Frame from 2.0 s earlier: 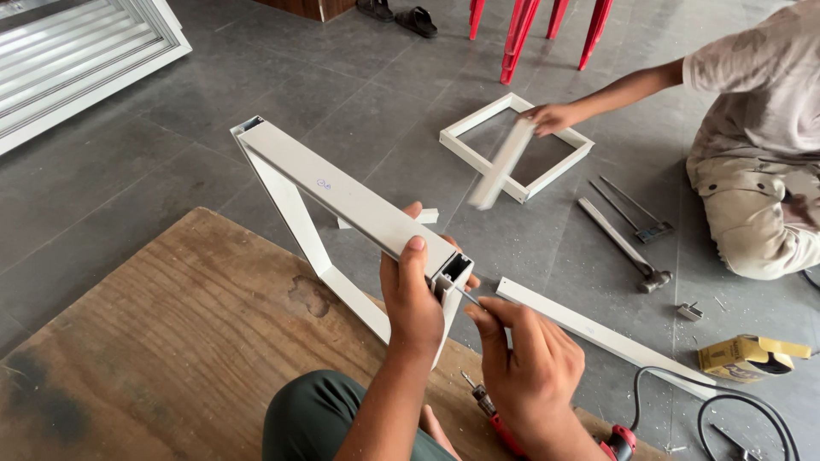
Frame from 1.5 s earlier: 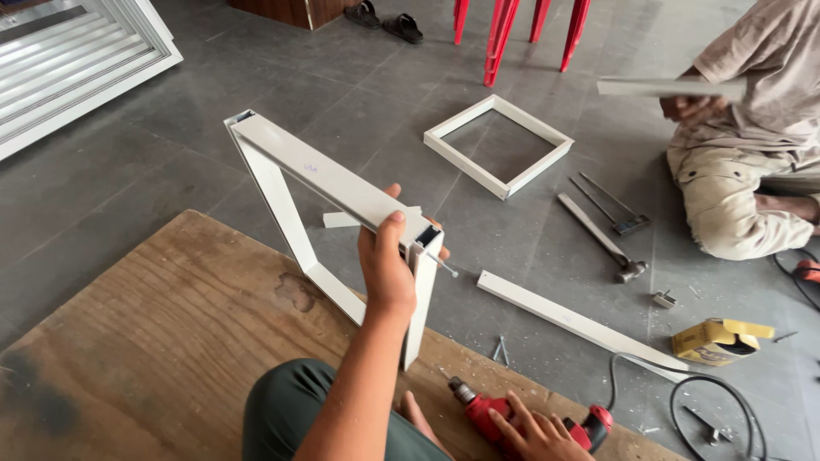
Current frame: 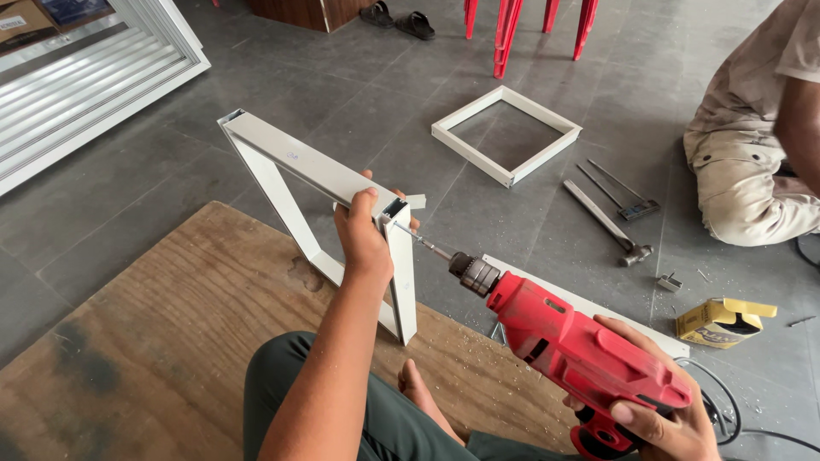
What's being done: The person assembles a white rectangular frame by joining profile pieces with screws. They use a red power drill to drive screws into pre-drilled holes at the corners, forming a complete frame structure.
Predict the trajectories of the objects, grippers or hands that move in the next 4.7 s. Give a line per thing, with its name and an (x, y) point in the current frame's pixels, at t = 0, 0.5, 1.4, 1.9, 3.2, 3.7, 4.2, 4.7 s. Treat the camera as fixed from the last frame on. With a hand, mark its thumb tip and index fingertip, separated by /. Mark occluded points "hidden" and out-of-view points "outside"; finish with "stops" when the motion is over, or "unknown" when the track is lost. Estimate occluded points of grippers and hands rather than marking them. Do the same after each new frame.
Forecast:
white rectangular frame: (320, 220) (319, 221) (321, 221) (322, 221) (323, 221) (327, 224) (330, 218) (323, 171)
red power drill: (577, 348) (573, 338) (558, 333) (549, 328) (536, 320) (535, 367) (516, 402) (503, 400)
left hand: (370, 193)/(371, 171) (367, 193)/(368, 176) (369, 193)/(372, 180) (370, 194)/(373, 181) (372, 196)/(376, 184) (374, 191)/(377, 170) (330, 142)/(337, 142) (257, 170)/(272, 172)
right hand: (620, 416)/(608, 327) (607, 411)/(606, 318) (587, 405)/(587, 311) (578, 399)/(577, 307) (569, 391)/(565, 299) (551, 417)/(541, 358) (528, 430)/(508, 392) (509, 364)/(509, 332)

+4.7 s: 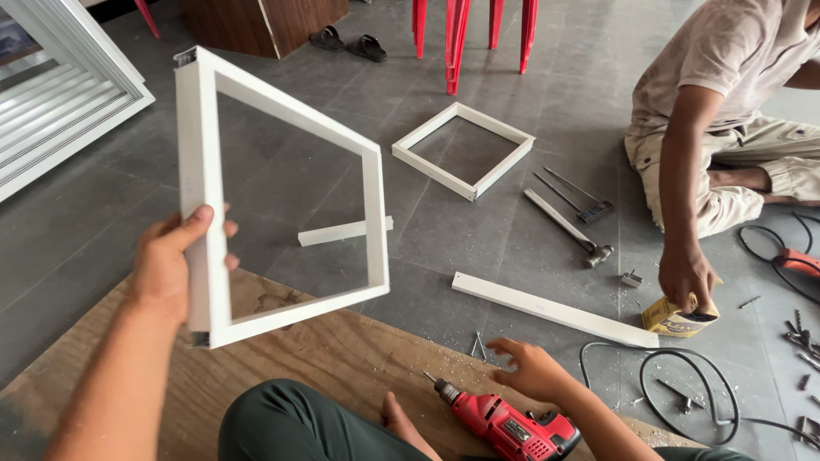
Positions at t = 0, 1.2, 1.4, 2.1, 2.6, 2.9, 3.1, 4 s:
white rectangular frame: (284, 205) (334, 273) (324, 287) (291, 306) (292, 305) (291, 308) (290, 316) (288, 320)
left hand: (213, 211)/(229, 211) (229, 266)/(231, 267) (210, 270)/(204, 271) (376, 295)/(382, 270) (373, 285)/(371, 279) (378, 284)/(377, 275) stops
right hand: (493, 377)/(489, 345) (456, 203)/(459, 203) (424, 236)/(431, 218) (395, 297)/(398, 279) (399, 283)/(399, 274) (403, 280)/(403, 272) (402, 280)/(401, 272) (404, 299)/(400, 283)

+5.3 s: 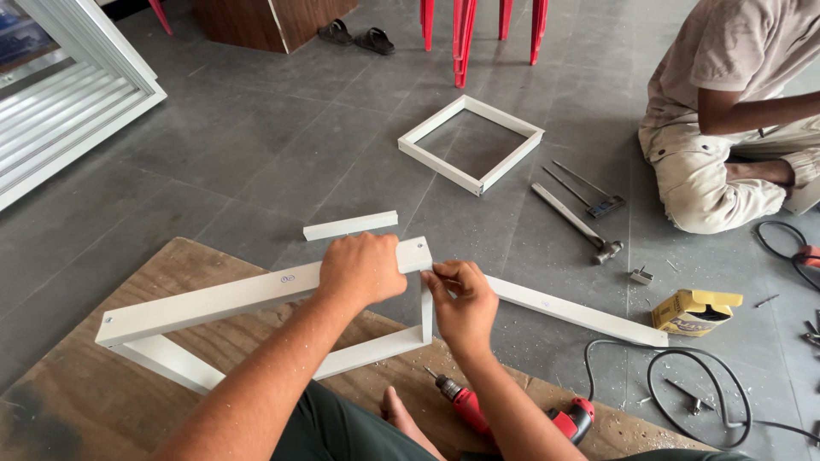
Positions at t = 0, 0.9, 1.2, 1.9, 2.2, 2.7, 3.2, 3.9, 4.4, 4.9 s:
white rectangular frame: (288, 320) (288, 321) (293, 316) (293, 265) (327, 229) (343, 247) (367, 263) (314, 249) (346, 237) (391, 140)
red power drill: (493, 420) (493, 420) (493, 420) (493, 420) (493, 420) (493, 420) (493, 420) (567, 401) (618, 386) (632, 392)
left hand: (391, 271)/(386, 262) (391, 281)/(387, 268) (390, 283)/(389, 272) (361, 191)/(346, 166) (227, 129)/(218, 135) (268, 209)/(246, 199) (313, 280)/(308, 288) (278, 287)/(262, 287) (323, 276)/(299, 273) (369, 194)/(334, 173)
right hand: (426, 274)/(434, 268) (436, 278)/(439, 275) (440, 288)/(440, 286) (442, 309)/(458, 287) (433, 265)/(450, 248) (431, 269)/(446, 250) (439, 274)/(454, 258) (546, 424)/(544, 373) (578, 364)/(575, 330) (672, 342)/(693, 297)

